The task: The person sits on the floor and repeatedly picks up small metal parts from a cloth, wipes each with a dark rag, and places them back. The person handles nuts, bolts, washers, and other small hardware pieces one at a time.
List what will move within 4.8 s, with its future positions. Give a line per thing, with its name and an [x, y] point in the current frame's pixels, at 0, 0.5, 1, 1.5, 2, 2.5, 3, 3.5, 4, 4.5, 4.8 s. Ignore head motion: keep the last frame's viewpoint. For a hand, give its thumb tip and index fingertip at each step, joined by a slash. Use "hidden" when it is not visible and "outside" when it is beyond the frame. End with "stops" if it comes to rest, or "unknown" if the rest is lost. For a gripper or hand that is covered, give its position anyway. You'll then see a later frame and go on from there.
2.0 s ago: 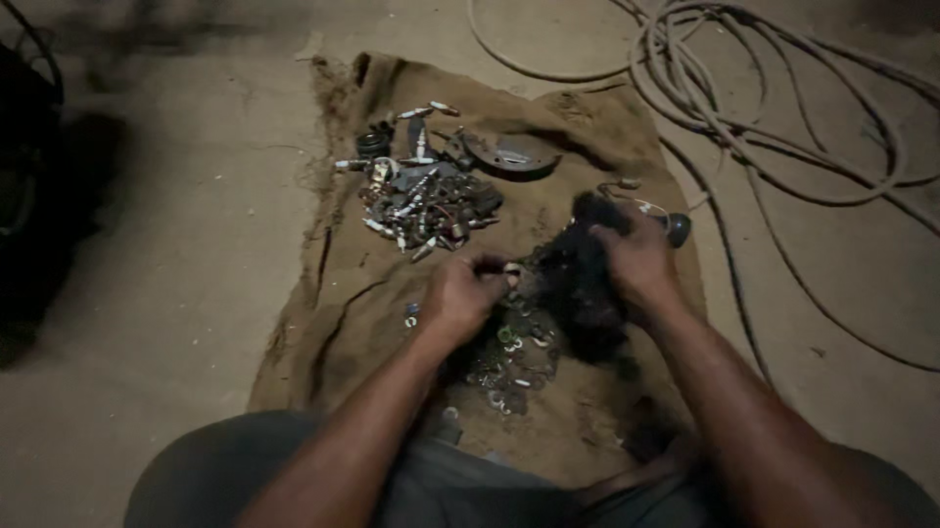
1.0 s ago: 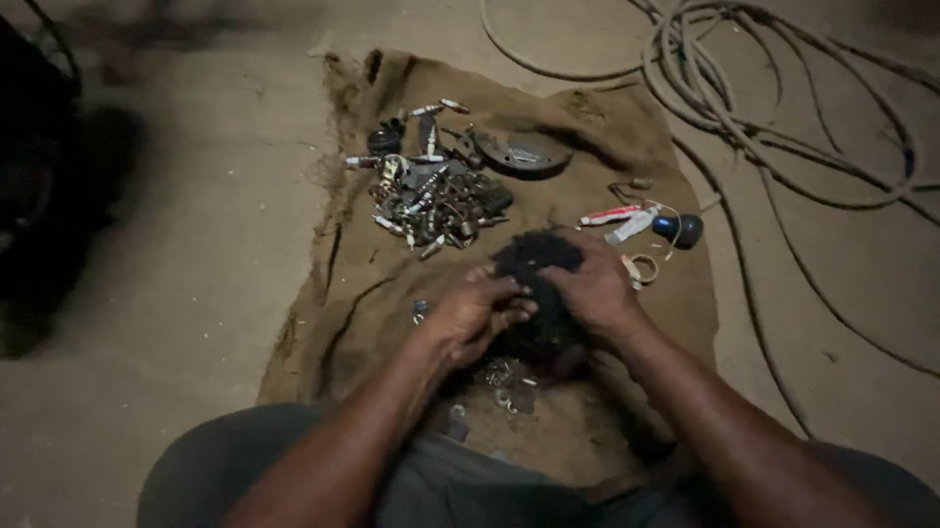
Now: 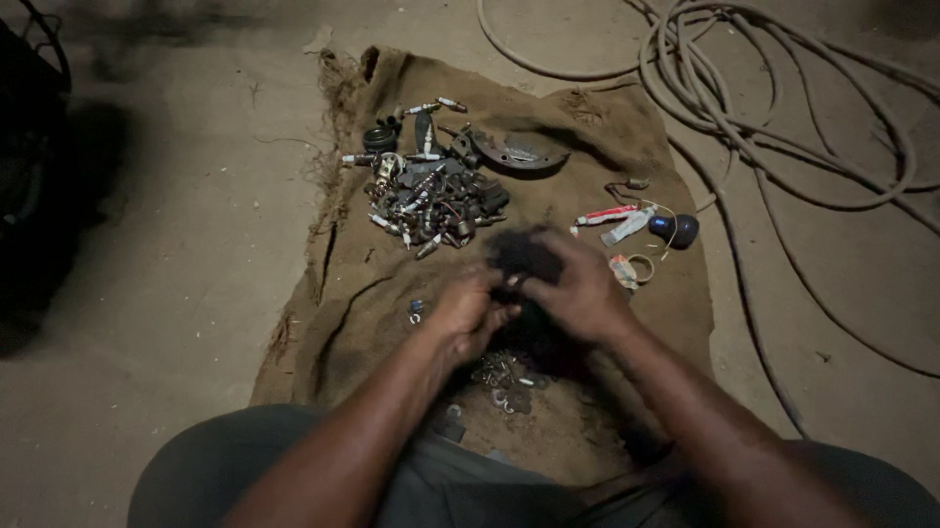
dark rag: [529, 279] [611, 249] [610, 249] [593, 260] [536, 271] [527, 270] [533, 274] [534, 264] [572, 270] [539, 284] [552, 277]
short metal bolt: hidden hidden hidden [498, 268] [517, 297] [515, 298] [514, 299] [513, 301] [521, 260] [500, 258] [520, 271]
left hand: [504, 272]/[511, 264] [435, 227]/[428, 211] [450, 302]/[465, 285] [499, 266]/[503, 253] [514, 264]/[521, 269] [503, 267]/[508, 257] [505, 263]/[520, 250] [510, 261]/[521, 250] [538, 264]/[523, 233] [525, 276]/[510, 241] [513, 265]/[499, 243]
right hand: [528, 285]/[530, 247] [611, 222]/[607, 202] [605, 222]/[606, 200] [591, 225]/[593, 196] [545, 274]/[545, 237] [543, 284]/[540, 240] [536, 279]/[541, 253] [536, 274]/[536, 238] [571, 243]/[573, 218] [544, 268]/[554, 243] [547, 250]/[545, 230]

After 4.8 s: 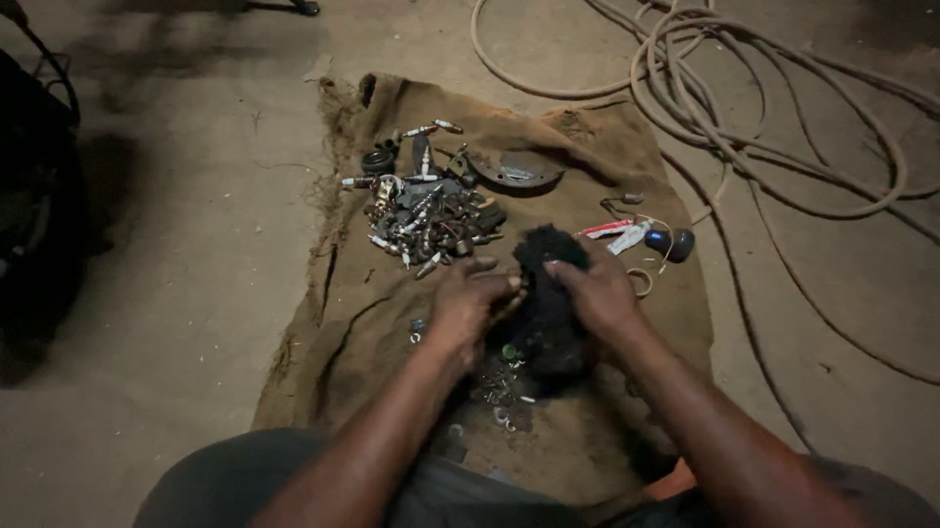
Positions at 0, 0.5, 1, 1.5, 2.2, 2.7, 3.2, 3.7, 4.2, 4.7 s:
dark rag: [551, 293] [567, 291] [669, 231] [668, 229] [672, 228] [669, 227] [656, 232] [641, 241] [634, 247] [593, 257]
left hand: [512, 282]/[498, 260] [480, 268]/[475, 251] [427, 250]/[418, 236] [428, 292]/[422, 291] [409, 257]/[396, 244] [460, 340]/[455, 328] [488, 337]/[492, 315] [485, 342]/[483, 322] [482, 328]/[478, 320] [506, 266]/[514, 273]
right hand: [545, 267]/[542, 247] [568, 270]/[575, 238] [668, 200]/[675, 172] [670, 203]/[683, 170] [676, 204]/[690, 168] [666, 200]/[681, 165] [655, 210]/[668, 185] [641, 220]/[653, 194] [631, 225]/[645, 199] [588, 238]/[589, 204]

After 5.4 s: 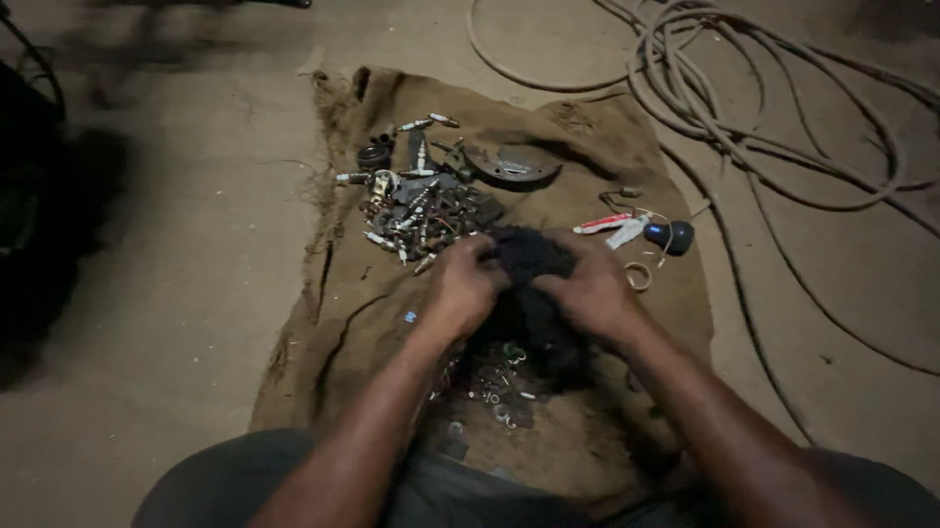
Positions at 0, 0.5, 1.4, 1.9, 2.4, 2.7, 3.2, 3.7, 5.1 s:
dark rag: [530, 286] [588, 269] [625, 247] [729, 201] [726, 200] [739, 197] [776, 187] [726, 199] [546, 303]
left hand: [515, 277]/[516, 249] [523, 269]/[513, 222] [433, 229]/[404, 218] [478, 315]/[475, 298] [481, 329]/[481, 313] [467, 319]/[477, 292] [560, 303]/[562, 287] [501, 347]/[506, 337] [525, 295]/[517, 254]
right hand: [541, 281]/[539, 244] [600, 243]/[594, 227] [631, 213]/[625, 191] [775, 151]/[770, 124] [773, 160]/[764, 136] [785, 148]/[784, 119] [839, 138]/[833, 104] [775, 151]/[779, 119] [536, 296]/[539, 261]

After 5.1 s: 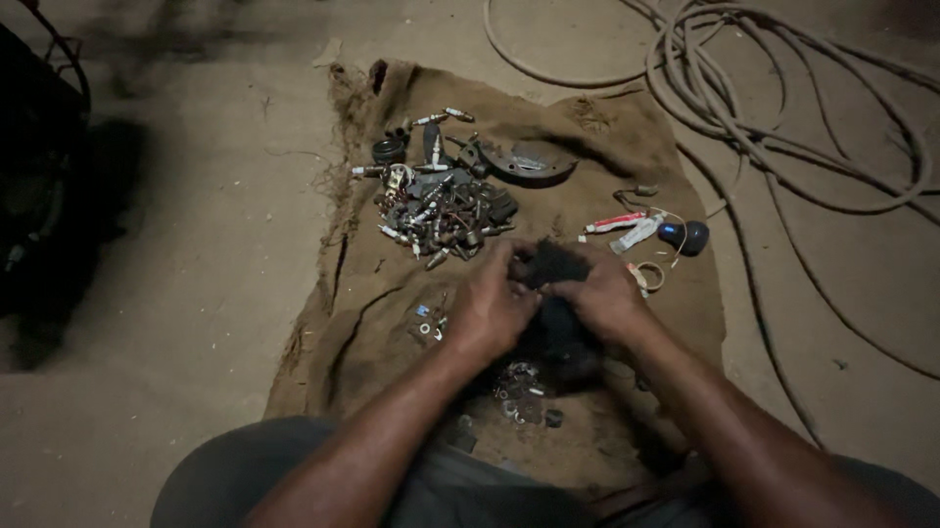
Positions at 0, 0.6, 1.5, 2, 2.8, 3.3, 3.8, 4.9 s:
dark rag: [557, 301] [561, 293] [765, 188] [732, 205] [518, 286] [533, 277] [526, 285] [712, 198]
left hand: [536, 292]/[529, 251] [494, 282]/[496, 271] [408, 346]/[408, 326] [443, 316]/[441, 306] [499, 274]/[503, 267] [511, 276]/[516, 272] [506, 279]/[518, 275] [454, 333]/[446, 314]
right hand: [547, 293]/[550, 259] [549, 267]/[566, 228] [816, 154]/[809, 144] [772, 169]/[776, 143] [534, 289]/[537, 244] [552, 278]/[557, 242] [544, 303]/[536, 258] [724, 169]/[743, 147]

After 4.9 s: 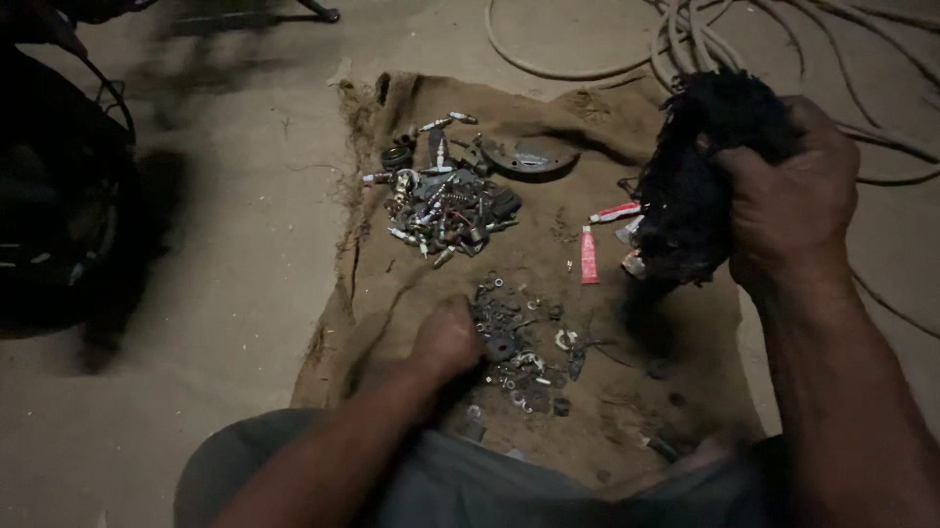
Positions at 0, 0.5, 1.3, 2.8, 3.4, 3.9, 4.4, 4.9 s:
dark rag: [701, 176] [703, 174] [696, 179] [540, 260] [721, 157] [871, 162] [747, 171] [510, 275]
left hand: [471, 328]/[463, 311] [408, 309]/[398, 294] [438, 303]/[441, 298] [502, 265]/[508, 268] [435, 255]/[423, 252] [569, 338]/[569, 327] [559, 310]/[559, 302] [501, 271]/[511, 259]
right hand: [710, 146]/[727, 122] [715, 138]/[736, 111] [709, 150]/[721, 123] [552, 263]/[549, 209] [754, 128]/[755, 116] outside [771, 123]/[773, 104] [540, 288]/[527, 235]

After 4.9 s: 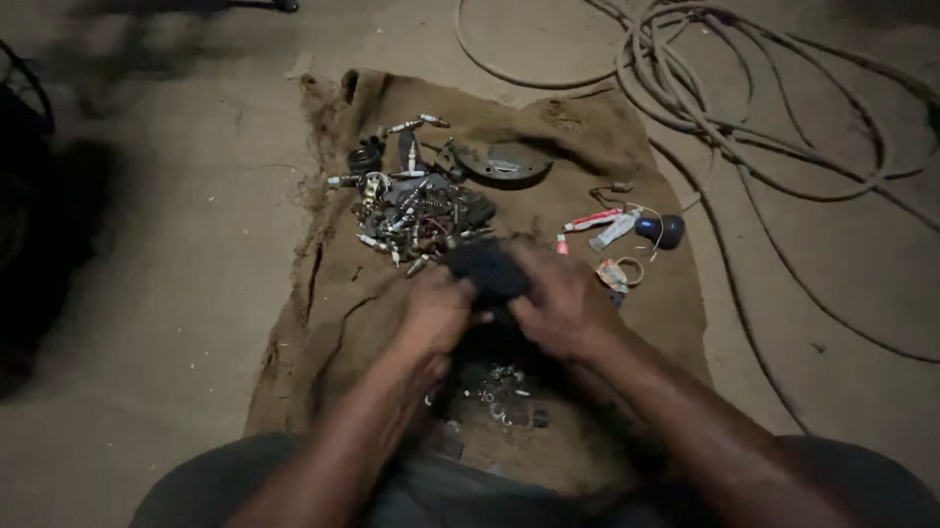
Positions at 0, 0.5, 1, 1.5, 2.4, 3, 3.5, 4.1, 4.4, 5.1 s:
dark rag: [489, 286] [583, 253] [576, 281] [688, 200] [653, 220] [517, 280] [559, 291] [695, 208] [666, 215] [651, 226]
long dark metal rod: [483, 315] [524, 258] hidden hidden hidden hidden hidden hidden hidden hidden
flat grey metal plate: [470, 372] [470, 372] [470, 372] [470, 372] [483, 323] [515, 302] [517, 299] [441, 206] stops
left hand: [476, 280]/[486, 268] [507, 272]/[493, 232] [518, 297]/[508, 257] [419, 260]/[405, 238] [472, 310]/[487, 291] [510, 291]/[517, 283] [513, 284]/[514, 283] [450, 303]/[445, 296] [454, 329]/[461, 314] [457, 303]/[447, 291]
right hand: [519, 299]/[506, 244] [579, 227]/[570, 215] [584, 252]/[588, 227] [715, 160]/[716, 141] [669, 190]/[671, 166] [538, 284]/[532, 245] [556, 268]/[560, 234] [721, 167]/[726, 148] [692, 184]/[698, 151] [669, 193]/[674, 160]

